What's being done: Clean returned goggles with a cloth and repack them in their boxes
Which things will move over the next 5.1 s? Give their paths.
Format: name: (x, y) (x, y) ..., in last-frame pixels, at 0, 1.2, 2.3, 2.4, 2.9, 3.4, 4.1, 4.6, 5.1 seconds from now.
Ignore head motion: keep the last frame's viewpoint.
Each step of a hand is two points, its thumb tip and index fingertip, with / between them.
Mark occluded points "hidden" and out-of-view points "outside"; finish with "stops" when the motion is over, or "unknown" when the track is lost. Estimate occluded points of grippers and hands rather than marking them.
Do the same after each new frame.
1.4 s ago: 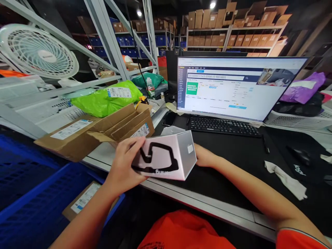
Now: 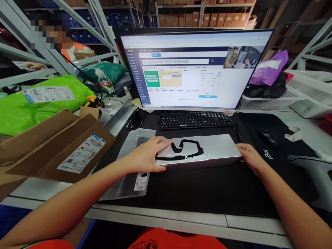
silver box sleeve with goggles print: (179, 152) (151, 145) (145, 135) (145, 137) (145, 130) (139, 135) stops
silver inner box tray: (222, 149) (213, 146) (188, 189) (186, 189) (186, 189) (186, 189) (184, 194) (191, 192) (189, 193)
white card with purple picture: hidden hidden (211, 165) (211, 165) (211, 165) (211, 165) (184, 182) (193, 188) (193, 188)
small white label strip: hidden hidden (234, 196) (234, 196) (229, 192) (228, 170) (192, 199) (198, 201) (192, 204)
left hand: (163, 168)/(174, 141) (131, 156)/(127, 131) (147, 132)/(138, 121) (146, 135)/(140, 122) (153, 133)/(131, 117) (149, 175)/(114, 141) (169, 208)/(165, 169) (168, 209)/(173, 179) (169, 208)/(173, 179)
right hand: (230, 149)/(235, 157) (221, 160)/(229, 138) (224, 227)/(211, 227) (224, 235)/(216, 234) (232, 195)/(226, 182) (230, 171)/(234, 164) (200, 203)/(204, 201) (212, 194)/(208, 192) (204, 209)/(206, 204)

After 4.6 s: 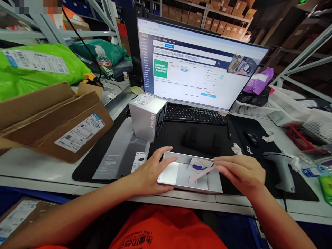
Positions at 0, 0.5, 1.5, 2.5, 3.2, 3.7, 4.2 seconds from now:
silver inner box tray: (189, 173) (188, 173) (189, 171) (193, 149) (204, 133) stops
black goggles case: (202, 140) (202, 140) (195, 140) (231, 122) (187, 142) (182, 145) (179, 144)
small white label strip: (202, 173) (193, 179) (194, 181) hidden hidden hidden hidden
left hand: (169, 185)/(177, 159) (170, 185)/(178, 159) (171, 186)/(176, 162) (177, 160)/(172, 161) (193, 161)/(186, 138) (183, 160)/(170, 130) (169, 134)/(176, 132)
right hand: (213, 168)/(210, 167) (203, 183)/(203, 180) (191, 156)/(192, 158) (221, 137)/(244, 121) (195, 163)/(199, 151) (206, 157)/(200, 154) (191, 177)/(188, 177)

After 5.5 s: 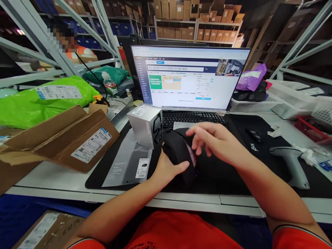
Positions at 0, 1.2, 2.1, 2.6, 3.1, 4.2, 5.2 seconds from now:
black goggles case: (179, 156) (177, 165) (183, 158) (186, 154) stops
grey pouch with blue drawstring: (191, 156) (193, 143) (184, 145) (164, 132) (172, 135) (172, 133) (183, 127)
left hand: (189, 161)/(177, 142) (178, 165)/(177, 159) (180, 147)/(180, 130) (150, 138)/(150, 132) (161, 144)/(158, 134) (160, 140)/(158, 132) (152, 133)/(160, 126)
right hand: (190, 133)/(186, 142) (202, 140)/(200, 124) (186, 138)/(185, 137) (185, 136)/(187, 136) (209, 126)/(200, 123) (193, 133)/(189, 129) (197, 130)/(197, 134)

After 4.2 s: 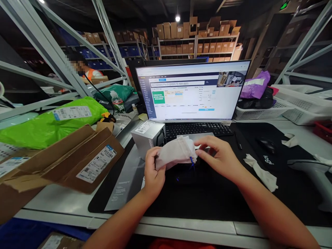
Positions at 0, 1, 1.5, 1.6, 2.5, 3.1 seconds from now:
grey pouch with blue drawstring: (175, 153) (186, 146) (162, 155) (154, 162) (140, 169) (140, 169)
clear goggles: hidden hidden (207, 140) (207, 134) (194, 143) (194, 140)
white protective lens film: hidden hidden (205, 141) (208, 135) (200, 138) (188, 154)
left hand: (164, 159)/(162, 150) (154, 154)/(163, 143) (144, 163)/(142, 163) (137, 170)/(135, 173) (182, 154)/(186, 140) (187, 154)/(181, 151)
right hand: (197, 151)/(193, 148) (202, 149)/(202, 153) (217, 139)/(217, 141) (225, 131)/(225, 134) (205, 143)/(207, 147) (213, 136)/(217, 138)

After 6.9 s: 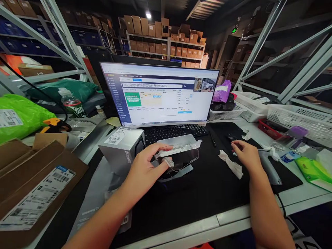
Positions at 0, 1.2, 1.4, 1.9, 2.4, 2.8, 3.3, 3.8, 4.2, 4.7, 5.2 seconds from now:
clear goggles: (179, 156) (176, 161) (177, 159) (180, 174) (178, 179) (179, 173) (179, 173) (177, 169) (176, 175) stops
white cleaning cloth: (231, 164) (223, 158) (222, 146) (185, 179) (184, 182) (181, 170) (191, 158) (193, 154) (184, 175) (178, 175) (176, 177)
left hand: (171, 158)/(172, 149) (165, 163)/(172, 150) (164, 162)/(172, 148) (169, 170)/(178, 151) (176, 170)/(183, 161) (175, 170)/(182, 164) (163, 165)/(170, 154) (161, 162)/(168, 152) (163, 165)/(174, 157) (168, 166)/(174, 160) (174, 168)/(178, 163)
right hand: (232, 145)/(231, 144) (233, 140)/(238, 146) (236, 136)/(236, 142) (195, 187)/(191, 192) (183, 178)/(201, 176) (179, 173)/(182, 166) (205, 156)/(212, 154) (208, 157)/(214, 161) (196, 182)/(202, 178) (182, 176)/(191, 174) (177, 172)/(191, 176)

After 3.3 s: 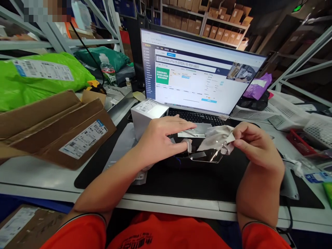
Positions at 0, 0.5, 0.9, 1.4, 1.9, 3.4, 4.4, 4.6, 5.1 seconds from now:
clear goggles: (202, 149) (201, 145) (198, 151) (196, 150) (196, 150) (193, 131) (205, 126) (205, 131) (200, 127)
white cleaning cloth: (218, 139) (224, 135) (205, 153) (198, 152) (197, 153) (197, 142) (223, 129) (223, 145) (221, 133)
left hand: (188, 138)/(197, 130) (186, 136)/(197, 127) (186, 140)/(198, 135) (190, 141)/(197, 138) (195, 145)/(201, 142) (192, 149)/(193, 125) (193, 141)/(201, 132) (190, 147)/(201, 134) (192, 144)/(196, 130)
right hand: (232, 142)/(237, 142) (236, 142)/(240, 148) (216, 162)/(222, 161) (201, 155)/(210, 155) (198, 149)/(211, 156) (195, 148)/(204, 148) (210, 142)/(229, 132) (228, 129)/(223, 130) (226, 128)/(226, 128)

